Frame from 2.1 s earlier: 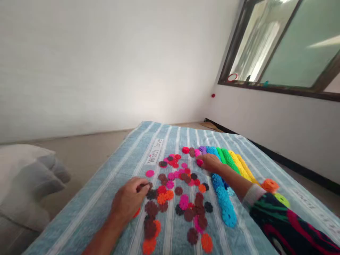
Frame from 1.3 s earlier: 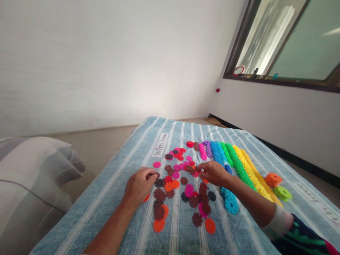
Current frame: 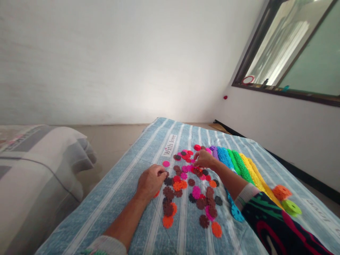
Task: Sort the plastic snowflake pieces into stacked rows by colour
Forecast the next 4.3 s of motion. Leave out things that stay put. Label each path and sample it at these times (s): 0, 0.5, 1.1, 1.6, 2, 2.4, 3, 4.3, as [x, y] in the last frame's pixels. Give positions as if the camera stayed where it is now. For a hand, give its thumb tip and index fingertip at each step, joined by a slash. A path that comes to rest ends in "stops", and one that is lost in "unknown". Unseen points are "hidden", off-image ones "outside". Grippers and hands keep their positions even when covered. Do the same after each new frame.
pink snowflake piece: [191, 168] [189, 168] [194, 156] [213, 157] [211, 161] hidden hidden hidden
right hand: [195, 166]/[194, 164] [190, 172]/[189, 169] [194, 157]/[197, 157] [214, 160]/[215, 159] [214, 164]/[213, 161] [207, 163]/[206, 163] [197, 166]/[196, 167] [199, 168]/[200, 167]

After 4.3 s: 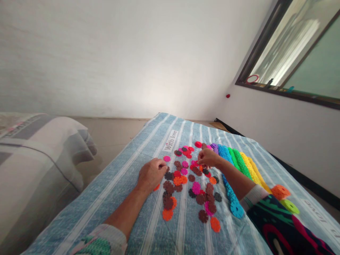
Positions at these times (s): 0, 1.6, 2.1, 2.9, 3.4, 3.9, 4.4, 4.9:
pink snowflake piece: [199, 162] [212, 159] [212, 161] [212, 161] [212, 161] [212, 161] [212, 161] hidden
pink snowflake piece: [184, 171] [184, 171] [184, 171] [183, 172] [184, 171] [195, 186] stops
pink snowflake piece: [197, 187] [197, 187] [197, 187] [197, 187] [197, 187] [197, 187] [198, 191] [206, 179]
right hand: [199, 164]/[201, 163] [214, 162]/[214, 159] [213, 157]/[213, 158] [185, 172]/[187, 172] [185, 174]/[188, 172] [199, 189]/[202, 187] [199, 195]/[198, 188] [206, 183]/[211, 178]

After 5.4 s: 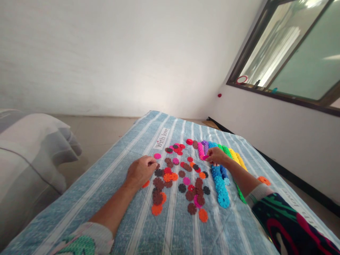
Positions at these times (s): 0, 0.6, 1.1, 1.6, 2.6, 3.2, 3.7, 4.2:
brown snowflake piece: hidden [200, 200] [200, 200] [200, 180] hidden hidden hidden hidden
pink snowflake piece: [197, 202] [197, 202] [197, 202] [197, 202] [197, 199] [206, 157] [203, 158] hidden
right hand: [207, 161]/[209, 159] [205, 161]/[204, 157] [201, 178]/[200, 179] [208, 190]/[202, 187] [199, 205]/[202, 201] [207, 160]/[209, 160] [205, 159]/[203, 157] [201, 163]/[200, 165]

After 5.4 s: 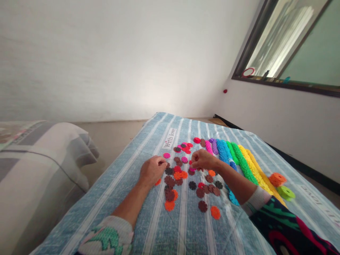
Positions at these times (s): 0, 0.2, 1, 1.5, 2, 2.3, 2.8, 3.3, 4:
pink snowflake piece: [191, 171] [187, 158] hidden hidden hidden hidden hidden hidden hidden
pink snowflake piece: [184, 160] [184, 160] [185, 158] [210, 153] [212, 157] stops
left hand: [165, 164]/[166, 165] [166, 164]/[167, 166] [165, 163]/[166, 165] [165, 162]/[166, 164] [165, 162]/[166, 164] [165, 162]/[166, 164] [164, 160]/[164, 162] [163, 157]/[162, 158] [162, 156]/[161, 158]
right hand: [191, 168]/[196, 166] [185, 161]/[189, 159] [186, 161]/[185, 157] [211, 153]/[211, 153] [214, 160]/[211, 156] [218, 156]/[215, 157] [214, 210]/[212, 215] [211, 210]/[208, 214] [210, 208]/[205, 209]

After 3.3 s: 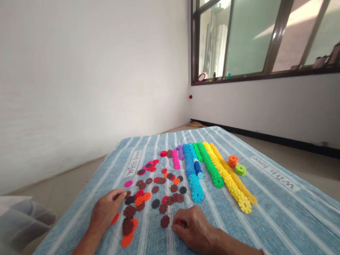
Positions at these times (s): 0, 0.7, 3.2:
left hand: [124, 193]/[126, 194] [122, 192]/[124, 194] [112, 113]/[119, 125]
right hand: [175, 229]/[175, 234] [175, 227]/[172, 230] [179, 238]/[181, 247]

